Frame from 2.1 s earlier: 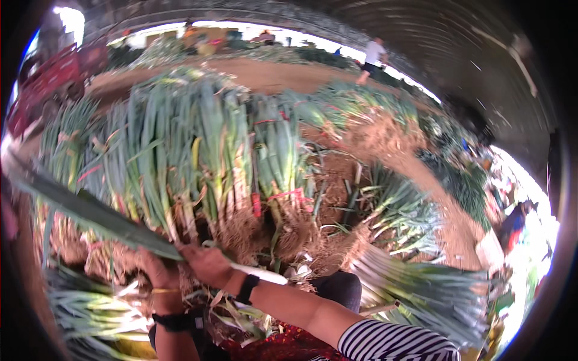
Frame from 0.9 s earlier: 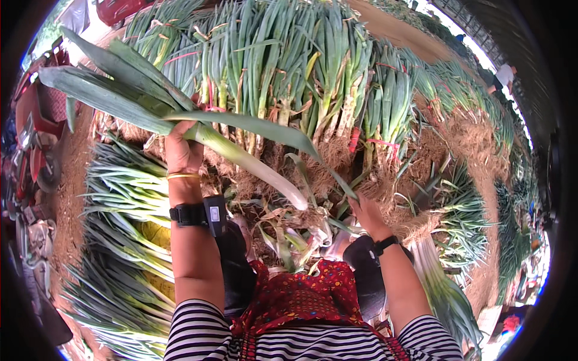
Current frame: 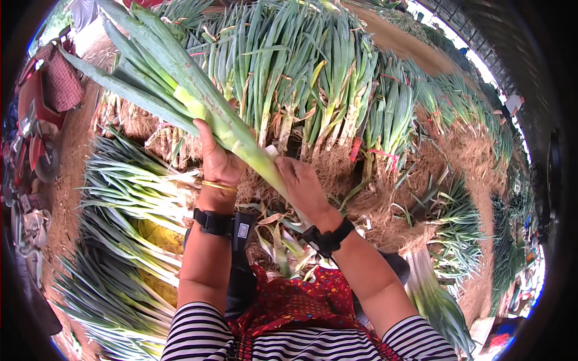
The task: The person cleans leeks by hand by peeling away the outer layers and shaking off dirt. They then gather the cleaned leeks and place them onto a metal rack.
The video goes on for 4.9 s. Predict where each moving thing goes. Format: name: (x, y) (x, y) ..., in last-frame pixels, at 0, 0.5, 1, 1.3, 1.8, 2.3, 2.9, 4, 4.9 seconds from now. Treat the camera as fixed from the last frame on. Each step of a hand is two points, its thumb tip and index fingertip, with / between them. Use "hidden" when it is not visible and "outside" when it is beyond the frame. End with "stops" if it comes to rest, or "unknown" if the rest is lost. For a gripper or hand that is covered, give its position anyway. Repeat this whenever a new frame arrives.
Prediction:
long leek with green leaves: (230, 135) (234, 147) (206, 148) (200, 150) (195, 130) (211, 133) (222, 138) (197, 139) (258, 143)
left hand: (198, 119)/(231, 103) (187, 115)/(242, 102) (153, 115)/(200, 101) (149, 117)/(191, 104) (164, 112)/(191, 112) (189, 115)/(203, 115) (199, 117)/(210, 114) (175, 119)/(186, 121) (259, 136)/(265, 123)
right hand: (278, 161)/(272, 163) (329, 168)/(322, 171) (315, 244)/(310, 230) (340, 257)/(333, 245) (319, 206)/(334, 173) (301, 168)/(299, 155) (301, 173)/(304, 168) (316, 198)/(321, 196) (271, 151)/(274, 145)

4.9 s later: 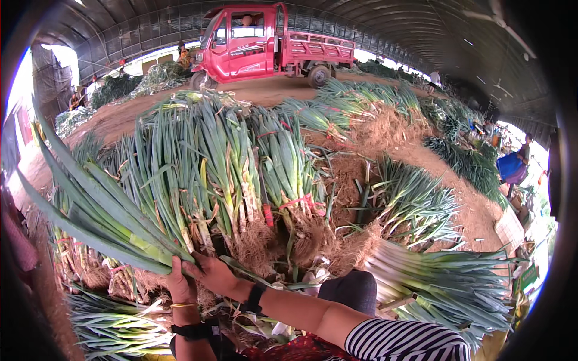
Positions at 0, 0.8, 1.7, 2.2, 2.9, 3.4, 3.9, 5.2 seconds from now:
long leek with green leaves: (176, 262) (174, 261) (143, 273) (108, 285) (129, 277) (135, 274) (149, 269) (151, 271)
left hand: (173, 257)/(175, 244) (162, 263)/(163, 241) (145, 259)/(139, 243) (97, 272)/(98, 257) (115, 274)/(122, 248) (120, 279)/(131, 255) (125, 270)/(149, 245) (126, 270)/(142, 252)
right hand: (186, 263)/(190, 257) (183, 257)/(185, 250) (277, 223)/(272, 228) (283, 253)/(289, 250) (193, 284)/(190, 284) (209, 270)/(214, 272) (238, 272)/(242, 274) (239, 258)/(243, 257)

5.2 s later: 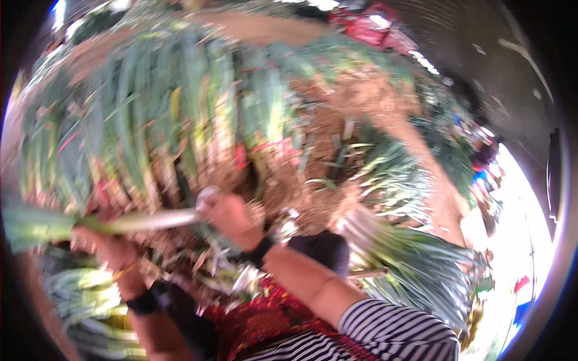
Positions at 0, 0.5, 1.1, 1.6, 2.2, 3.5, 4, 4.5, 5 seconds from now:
long leek with green leaves: (99, 226) (92, 230) (87, 236) (85, 236) (88, 234) (74, 247) (68, 255) stops
left hand: (71, 229)/(91, 201) (66, 252)/(82, 204) (62, 253)/(76, 217) (58, 251)/(74, 217) (78, 217)/(85, 216) (51, 243)/(61, 227) (45, 255)/(50, 236) (52, 251)/(60, 236) (56, 264)/(64, 250)
right hand: (201, 207)/(205, 205) (202, 186)/(206, 189) (196, 201)/(200, 203) (192, 211)/(197, 209) (197, 200)/(199, 201) (203, 266)/(206, 258) (193, 266)/(186, 260) (210, 281)/(204, 277) (221, 290)/(214, 295)

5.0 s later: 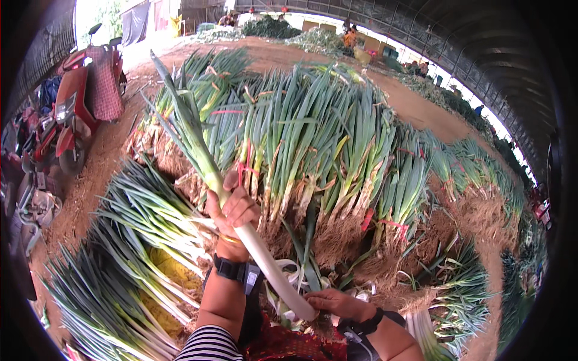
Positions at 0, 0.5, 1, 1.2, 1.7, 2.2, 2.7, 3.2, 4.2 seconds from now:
long leek with green leaves: (221, 194) (237, 190) (251, 179) (248, 186) (314, 159) (299, 143) (278, 163) (237, 164) (97, 323)
left hand: (207, 189)/(225, 187) (222, 188)/(244, 189) (240, 184)/(268, 184) (251, 198)/(281, 193) (330, 140)/(328, 145) (319, 116)/(298, 118) (309, 153)/(268, 135) (260, 157)/(235, 148) (102, 317)/(95, 319)
right hand: (310, 301)/(297, 302) (316, 310)/(301, 310) (310, 317)/(295, 316) (300, 309)/(292, 304) (355, 253)/(354, 249) (363, 259)/(384, 236) (366, 252)/(371, 238) (360, 256)/(354, 254) (319, 221)/(319, 222)

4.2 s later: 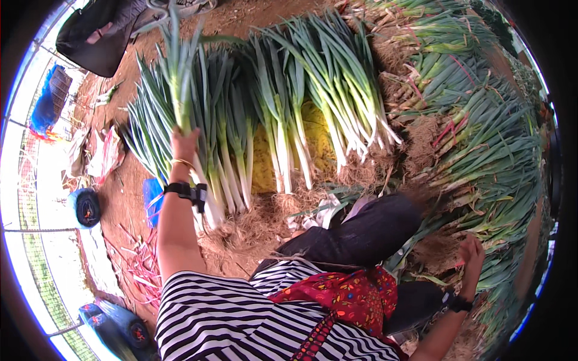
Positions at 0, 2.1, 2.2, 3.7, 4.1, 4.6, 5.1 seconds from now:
thick leek with dirty outer skin: hidden (501, 228) (501, 228) (480, 246) (482, 230) (473, 212) (480, 186)
left hand: (199, 128)/(185, 126) (474, 213)/(470, 200) (477, 213)/(473, 200) (498, 215)/(494, 218) (495, 221)/(491, 226) (498, 197)/(487, 202) (506, 167)/(497, 170)
right hand: (474, 240)/(470, 238) (471, 239)/(465, 237) (466, 236)/(461, 235) (450, 273)/(452, 261) (473, 244)/(484, 249) (477, 262)/(477, 257) (423, 280)/(427, 280)

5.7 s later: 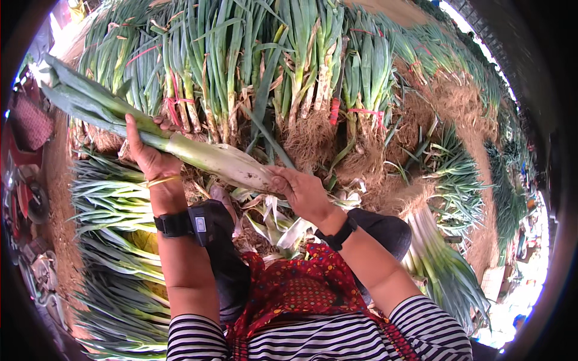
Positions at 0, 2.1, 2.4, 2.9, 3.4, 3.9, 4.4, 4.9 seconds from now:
thick leek with dirty outer skin: (161, 138) (149, 143) (143, 127) (171, 123) (232, 121) (224, 132) (213, 136) (137, 151)
left hand: (128, 118)/(147, 113) (152, 120)/(162, 108) (149, 119)/(160, 108) (168, 111)/(181, 105) (220, 110)/(222, 103) (221, 109)/(221, 104) (198, 121)/(207, 101) (95, 148)/(114, 133)
right hand: (272, 183)/(272, 165) (325, 198)/(322, 181) (297, 204)/(303, 185) (313, 247)/(315, 242) (249, 142)/(266, 122) (242, 128)/(251, 130) (270, 111)/(263, 123) (374, 138)/(372, 141)

